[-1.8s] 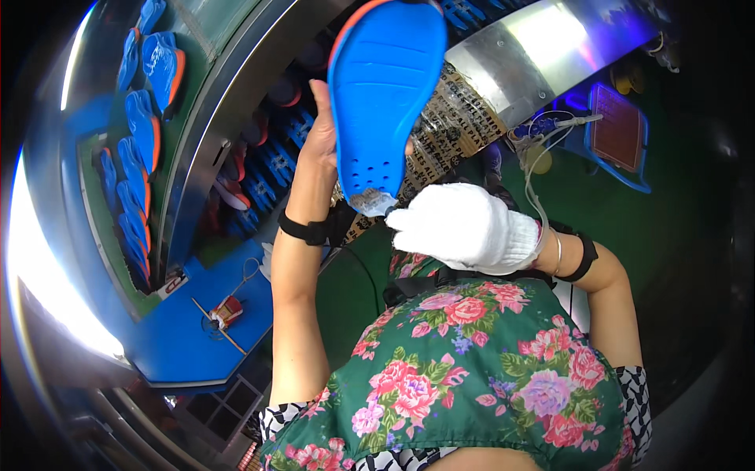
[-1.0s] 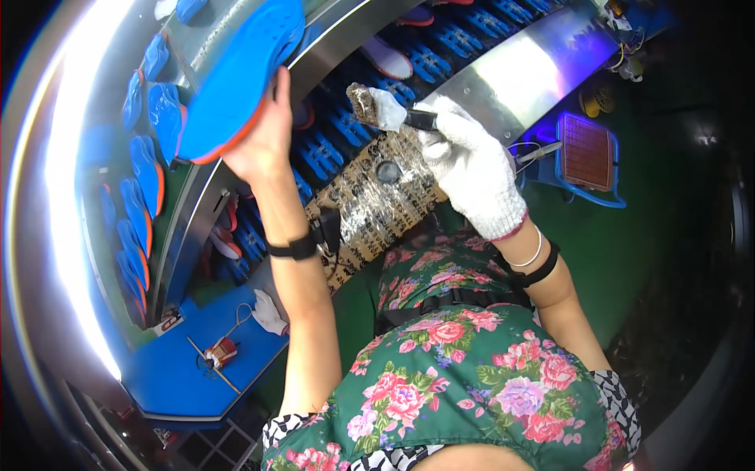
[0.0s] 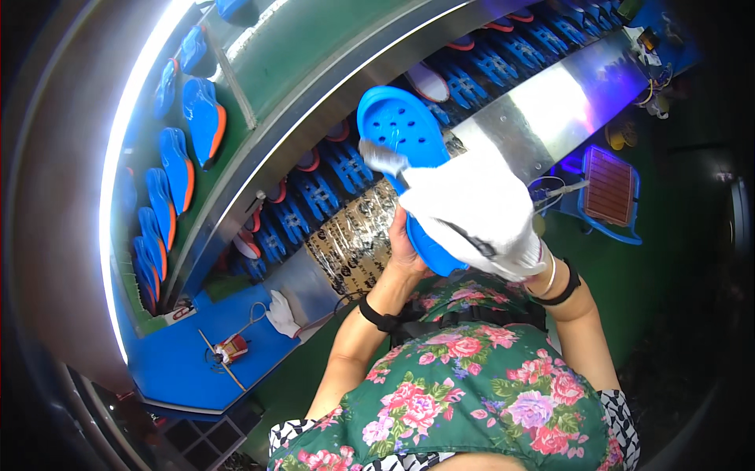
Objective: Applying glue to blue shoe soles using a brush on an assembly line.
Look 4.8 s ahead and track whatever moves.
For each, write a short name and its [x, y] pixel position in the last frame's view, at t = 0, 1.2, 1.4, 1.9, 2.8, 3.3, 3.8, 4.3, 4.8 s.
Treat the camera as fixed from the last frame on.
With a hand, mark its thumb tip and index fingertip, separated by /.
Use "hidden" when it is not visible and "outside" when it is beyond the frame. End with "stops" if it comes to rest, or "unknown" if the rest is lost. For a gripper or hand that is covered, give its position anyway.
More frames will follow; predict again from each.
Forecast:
glue brush with black handle: [407, 175] [429, 196] [427, 240] [427, 248] [437, 223] [460, 104] [463, 178] [460, 203] [499, 190]
blue shoe sole with orange edge: [413, 177] [372, 145] [376, 149] [393, 142] [431, 144] [431, 162] [241, 97] [228, 82] [228, 82]
left hand: [395, 204]/[428, 177] [335, 164]/[400, 118] [330, 169]/[404, 120] [344, 161]/[416, 126] [375, 152]/[442, 142] [389, 166]/[445, 155] [209, 141]/[262, 86] [232, 108]/[277, 73] outside
right hand: [439, 216]/[421, 191] [443, 235]/[440, 224] [448, 244]/[445, 236] [447, 265]/[441, 259] [457, 250]/[455, 245] [474, 137]/[466, 124] [484, 184]/[479, 169] [471, 207]/[466, 197] [507, 197]/[503, 188]

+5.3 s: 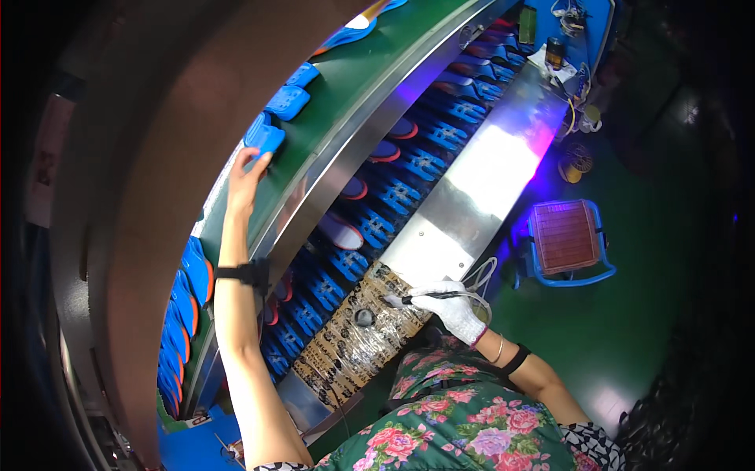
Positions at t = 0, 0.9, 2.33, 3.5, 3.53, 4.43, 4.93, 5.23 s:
glue brush with black handle: [410, 299] [335, 316] [331, 340] [348, 361] [350, 361] [357, 362] [366, 314] [373, 315]
blue shoe sole with orange edge: [264, 139] [336, 301] [344, 315] [307, 307] [306, 306] [356, 298] [352, 298] [365, 307]
left hand: [264, 156]/[259, 156] [336, 327]/[344, 301] [310, 332]/[345, 300] [274, 327]/[326, 303] [273, 327]/[322, 303] [305, 286]/[365, 280] [324, 291]/[358, 282] [363, 313]/[376, 302]
right hand: [417, 302]/[414, 295] [354, 328]/[349, 317] [355, 353]/[346, 347] [366, 370]/[356, 363] [366, 370]/[359, 363] [378, 378]/[359, 376] [379, 321]/[373, 310] [383, 321]/[376, 313]

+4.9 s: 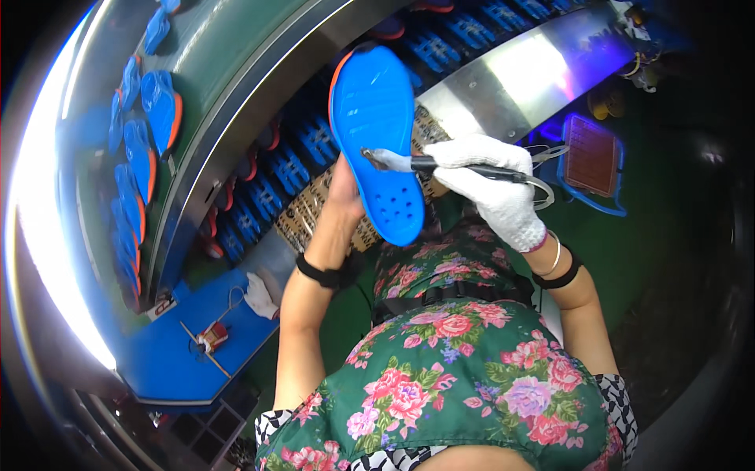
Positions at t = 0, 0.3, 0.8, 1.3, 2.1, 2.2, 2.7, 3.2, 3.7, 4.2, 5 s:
glue brush with black handle: [422, 164] [427, 168] [418, 167] [375, 136] [373, 175] [389, 147] [381, 208] [392, 194] [397, 230] [403, 228] [433, 156]
blue shoe sole with orange edge: [377, 144] [390, 159] [382, 151] [385, 158] [350, 135] [343, 135] [335, 128] [348, 117] [376, 110] [394, 109] [398, 112]
left hand: [340, 130]/[390, 125] [387, 166]/[403, 155] [331, 181]/[393, 141] [362, 184]/[399, 151] [318, 159]/[384, 112] [310, 153]/[372, 106] [295, 148]/[369, 99] [301, 140]/[377, 100] [319, 125]/[403, 91] [337, 120]/[409, 102] [347, 120]/[405, 111]
right hand: [440, 178]/[436, 160] [438, 179]/[433, 167] [437, 191]/[438, 182] [411, 195]/[386, 172] [404, 197]/[396, 180] [414, 184]/[410, 170] [404, 229]/[394, 221] [415, 219]/[405, 208] [426, 252]/[410, 243] [433, 246]/[429, 240] [450, 185]/[440, 174]

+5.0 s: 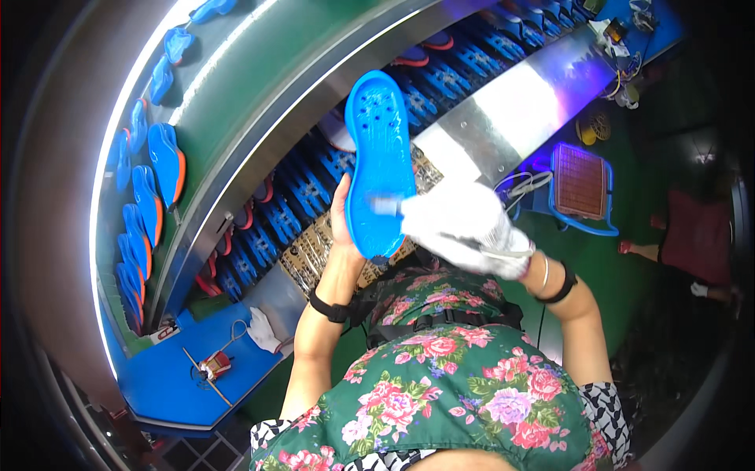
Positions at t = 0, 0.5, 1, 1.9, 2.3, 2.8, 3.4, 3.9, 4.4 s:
glue brush with black handle: [407, 208] [437, 207] [429, 217] [456, 213] [460, 207] [410, 204] [368, 214] [353, 181] [338, 201]
blue shoe sole with orange edge: [381, 165] [240, 75] [212, 81] stops
blue shoe sole with orange edge: hidden hidden hidden [293, 30] [311, 93] [366, 177] [367, 213] [367, 219] [368, 207]
left hand: [336, 173]/[390, 161] [191, 117]/[248, 63] [230, 84]/[283, 48] [271, 77]/[257, 75] [332, 138]/[296, 109] [362, 196]/[381, 177] [309, 206]/[348, 174] [310, 224]/[358, 183] [306, 214]/[361, 177]
right hand: [423, 233]/[413, 225] [453, 214]/[448, 201] [440, 222]/[436, 211] [462, 219]/[460, 207] [474, 215]/[468, 198] [440, 217]/[424, 195] [387, 242]/[381, 217] [378, 240]/[360, 219] [368, 252]/[356, 228]

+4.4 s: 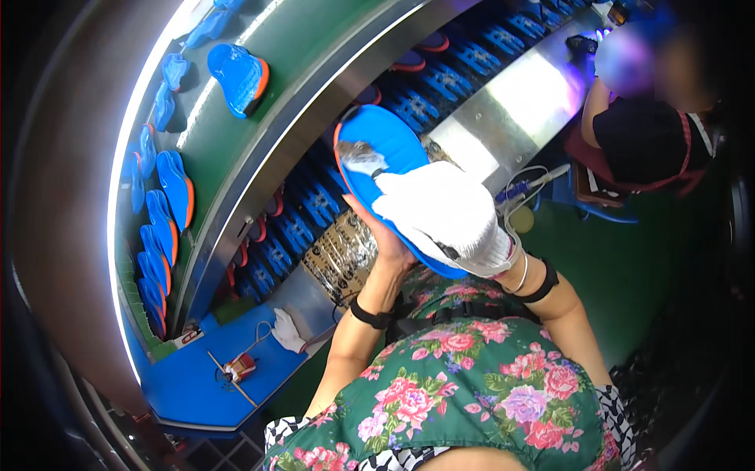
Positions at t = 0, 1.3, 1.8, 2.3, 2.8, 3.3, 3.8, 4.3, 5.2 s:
glue brush with black handle: [380, 173] [405, 207] [410, 247] [423, 235] [425, 271] [430, 254] [461, 176] [462, 173] [449, 137]
blue shoe sole with orange edge: [399, 192] [370, 187] [349, 181] [353, 177] [380, 176] [397, 186] [416, 185] [417, 162] [421, 174]
left hand: [341, 200]/[389, 166] [309, 201]/[389, 164] [299, 205]/[370, 155] [296, 197]/[366, 142] [309, 168]/[404, 147] [346, 153]/[401, 157] [401, 174]/[425, 163] [359, 185]/[419, 160] [401, 189]/[430, 170]
right hand: [410, 220]/[399, 196] [425, 239]/[415, 229] [430, 262]/[425, 253] [440, 262]/[436, 253] [444, 284]/[437, 274] [442, 266]/[437, 260] [466, 194]/[463, 181] [473, 197]/[473, 180] [473, 182]/[465, 156]

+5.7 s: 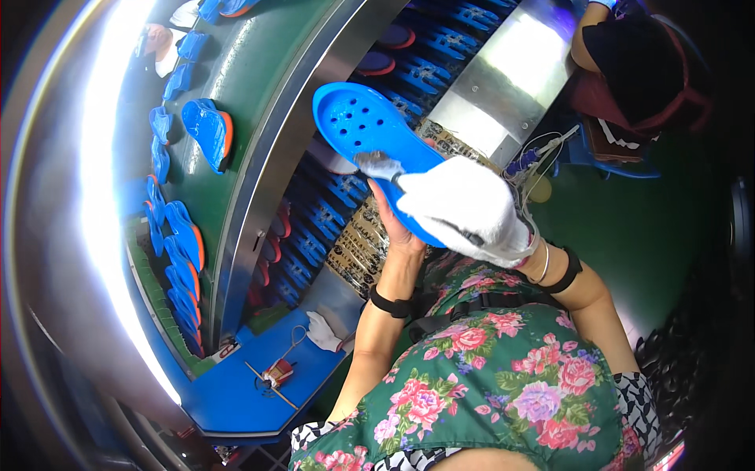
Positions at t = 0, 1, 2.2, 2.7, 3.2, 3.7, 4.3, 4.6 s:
glue brush with black handle: [400, 179] [415, 231] [445, 248] [460, 220] [456, 231] [457, 202] [494, 145] [461, 178]
blue shoe sole with orange edge: [387, 159] [360, 153] [425, 137] [455, 140] [459, 146] [421, 128] [264, 128] [225, 99]
left hand: [367, 180]/[413, 144] [326, 175]/[396, 123] [362, 145]/[445, 123] [401, 140]/[445, 134] [399, 143]/[451, 147] [380, 147]/[445, 128] [216, 205]/[274, 93] [207, 142]/[247, 86]
right hand: [428, 211]/[412, 195] [437, 257]/[427, 248] [472, 268]/[464, 259] [483, 245]/[474, 238] [485, 251]/[470, 247] [475, 209]/[472, 196] [514, 154]/[509, 142] [477, 182]/[468, 167]

